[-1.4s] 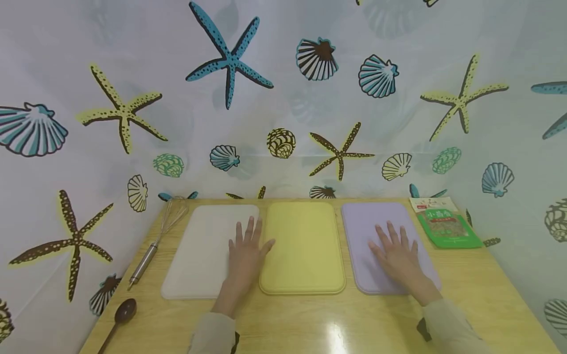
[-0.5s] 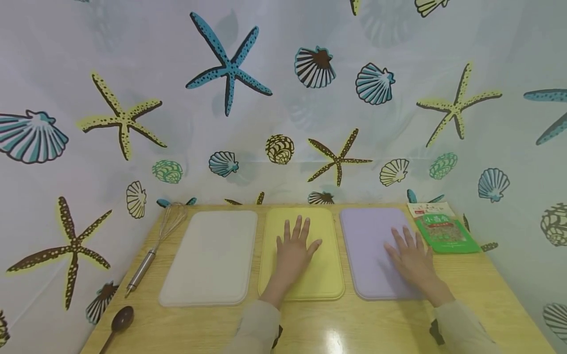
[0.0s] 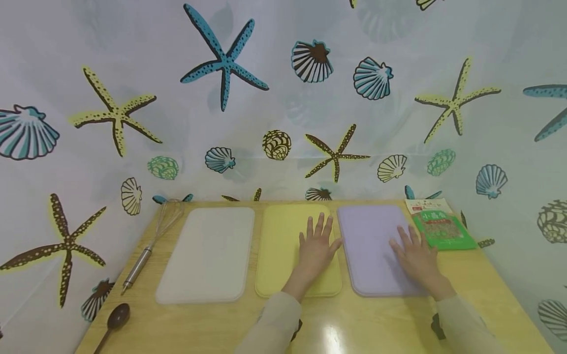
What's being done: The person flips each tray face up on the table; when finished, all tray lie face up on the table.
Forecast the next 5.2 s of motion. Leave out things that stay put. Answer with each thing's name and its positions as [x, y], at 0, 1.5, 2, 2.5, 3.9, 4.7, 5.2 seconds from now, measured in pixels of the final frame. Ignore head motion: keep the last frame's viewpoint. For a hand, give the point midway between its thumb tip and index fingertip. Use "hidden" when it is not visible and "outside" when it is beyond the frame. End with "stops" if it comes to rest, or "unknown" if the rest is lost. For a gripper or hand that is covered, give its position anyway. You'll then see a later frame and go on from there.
purple plastic tray: [381, 249] [381, 249] [381, 249] [382, 248] [388, 245] [387, 241] [384, 235]
left hand: [317, 223] [340, 242] [334, 250] unknown
right hand: [369, 228] [378, 233] [374, 236] [374, 235] [394, 229] [391, 219] [382, 207]

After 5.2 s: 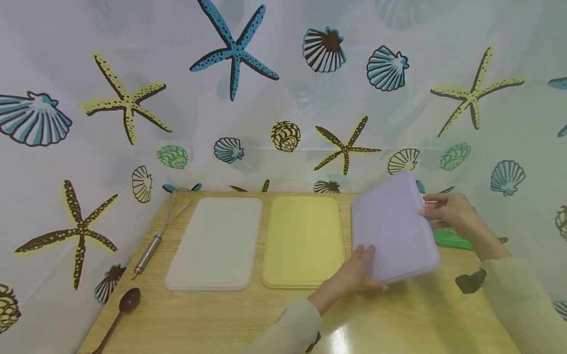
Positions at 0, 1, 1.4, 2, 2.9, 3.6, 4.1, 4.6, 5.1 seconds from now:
purple plastic tray: [393, 230] [388, 221] [382, 222] [373, 225] [373, 229] [374, 233] [374, 234] [374, 236] [380, 246]
left hand: [355, 257] [364, 255] [366, 238] [357, 218] [348, 226] [342, 231] [338, 231] [332, 227] [326, 227]
right hand: [392, 202] [374, 189] [362, 186] [348, 190] [337, 195] [376, 225] [375, 239] [374, 244] [384, 251]

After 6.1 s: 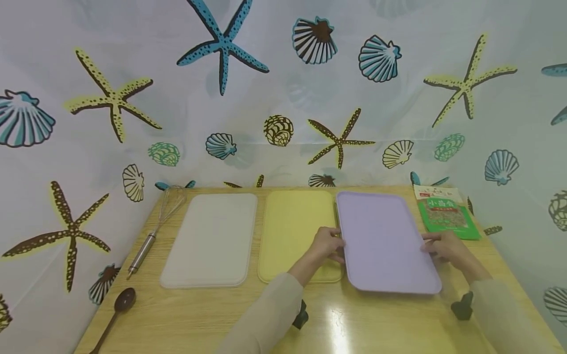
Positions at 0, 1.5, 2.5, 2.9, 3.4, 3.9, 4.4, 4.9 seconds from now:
left hand: [324, 232] [332, 230] [326, 229] [292, 223] [263, 220] [262, 223] stops
right hand: [395, 236] [399, 234] [397, 229] [373, 224] [337, 217] [314, 217] [306, 221] [306, 221]

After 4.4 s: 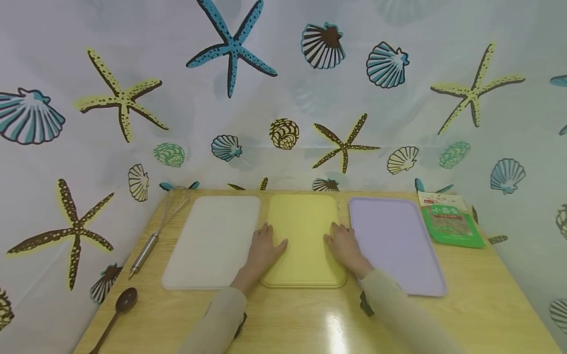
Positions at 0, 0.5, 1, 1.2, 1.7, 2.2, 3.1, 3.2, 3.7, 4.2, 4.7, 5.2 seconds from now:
yellow plastic tray: [304, 240] [304, 239] [304, 238] [304, 237] [304, 236] [303, 234] [307, 233] [307, 233] [310, 231] [309, 229] stops
left hand: [265, 227] [265, 229] [264, 228] [264, 228] [263, 226] [263, 224] [267, 245] [269, 250] [270, 258] [274, 260] [281, 260] [285, 263]
right hand: [310, 224] [309, 224] [315, 223] [315, 221] [317, 216] [315, 210] [314, 204] [315, 203] [316, 201] [314, 194] [307, 189] [298, 186]

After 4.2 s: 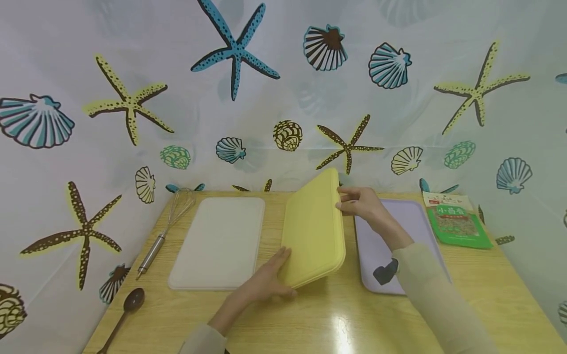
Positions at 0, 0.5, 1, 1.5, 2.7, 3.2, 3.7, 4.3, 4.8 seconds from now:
yellow plastic tray: [313, 230] [314, 227] [313, 226] [311, 227] [302, 233] [301, 230] [298, 231] [303, 239] [305, 242]
left hand: [278, 260] [285, 261] [289, 263] [290, 264] [280, 233] [277, 230] [269, 230] [260, 234] [254, 222]
right hand: [318, 195] [311, 190] [302, 186] [294, 187] [276, 188] [275, 185] [306, 218] [309, 242] [317, 237]

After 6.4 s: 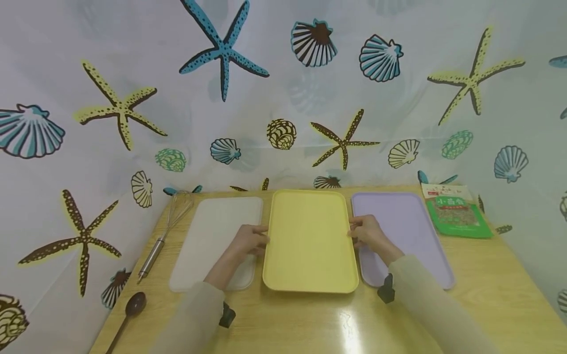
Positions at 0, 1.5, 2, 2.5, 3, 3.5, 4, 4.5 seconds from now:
left hand: [256, 228] [256, 236] [256, 237] [256, 232] [245, 225] [203, 225] [190, 234] [190, 238]
right hand: [328, 222] [327, 223] [330, 228] [334, 227] [323, 219] [288, 218] [253, 226] [237, 233]

